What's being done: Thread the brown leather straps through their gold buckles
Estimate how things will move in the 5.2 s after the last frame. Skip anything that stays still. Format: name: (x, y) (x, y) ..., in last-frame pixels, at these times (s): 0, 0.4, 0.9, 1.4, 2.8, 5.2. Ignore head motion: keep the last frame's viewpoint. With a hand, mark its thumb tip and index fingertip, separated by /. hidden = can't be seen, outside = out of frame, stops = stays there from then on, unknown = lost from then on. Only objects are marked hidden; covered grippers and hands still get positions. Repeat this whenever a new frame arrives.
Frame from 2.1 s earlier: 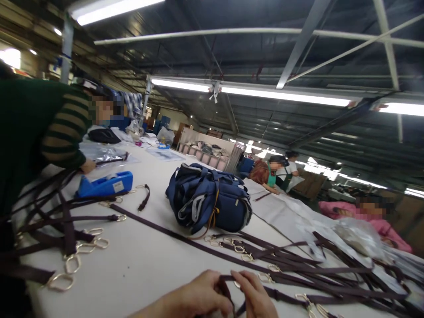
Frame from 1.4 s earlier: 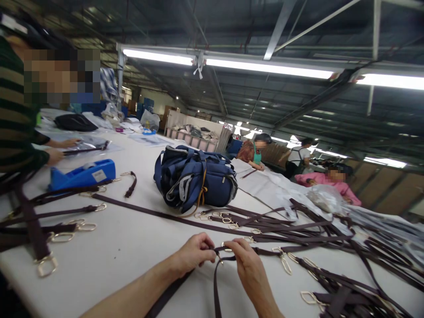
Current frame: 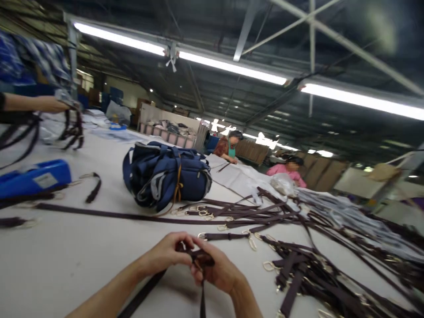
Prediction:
brown leather strap with gold buckle and clasps: (197, 256) (189, 259) (190, 254) (187, 244) (188, 246) hidden
left hand: (190, 266)/(191, 253) (180, 268)/(182, 258) (185, 250)/(176, 251) (179, 234)/(171, 238) (179, 254)/(187, 244) (177, 198)/(183, 189)
right hand: (199, 242)/(184, 244) (194, 240)/(185, 249) (207, 238)/(188, 242) (206, 239)/(191, 241) (191, 250)/(188, 239) unknown

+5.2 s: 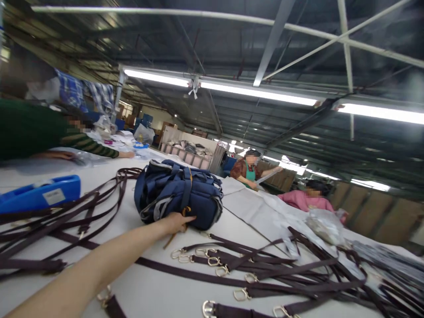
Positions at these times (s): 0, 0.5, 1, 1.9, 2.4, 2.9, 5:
tied bundle of navy bags: (179, 195) (172, 166) stops
left hand: (185, 231)/(193, 219) (188, 267)/(190, 271) outside outside/(188, 315) outside/(182, 311) outside unknown

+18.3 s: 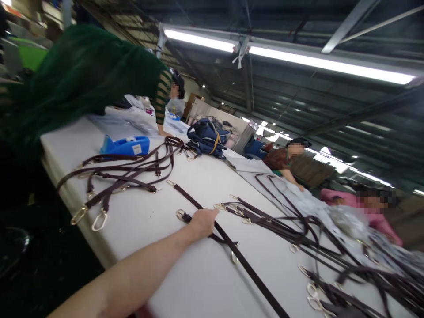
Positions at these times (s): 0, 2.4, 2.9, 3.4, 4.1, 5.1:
short brown strap with gold buckle: (207, 231) (241, 251) (240, 251) (239, 251) (208, 270) (220, 280)
long brown strap with gold clasp: (225, 238) (240, 241) (243, 243) (247, 245) (253, 250) (263, 261)
left hand: (212, 222)/(218, 217) (243, 239)/(255, 237) (241, 227)/(242, 222) (254, 245)/(249, 235) (250, 256)/(251, 260) (258, 276)/(265, 279)

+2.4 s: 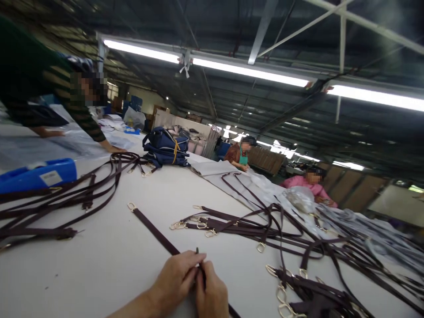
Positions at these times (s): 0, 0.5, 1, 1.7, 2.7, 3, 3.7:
short brown strap with gold buckle: (192, 287) (189, 289) (185, 292) outside outside outside outside
long brown strap with gold clasp: (192, 272) (195, 274) (198, 275) (203, 283) (212, 297) (214, 296) (212, 293)
left hand: (193, 269)/(208, 259) (189, 254)/(192, 245) (199, 279)/(201, 260) (197, 295)/(200, 299) outside outside outside/(215, 317)

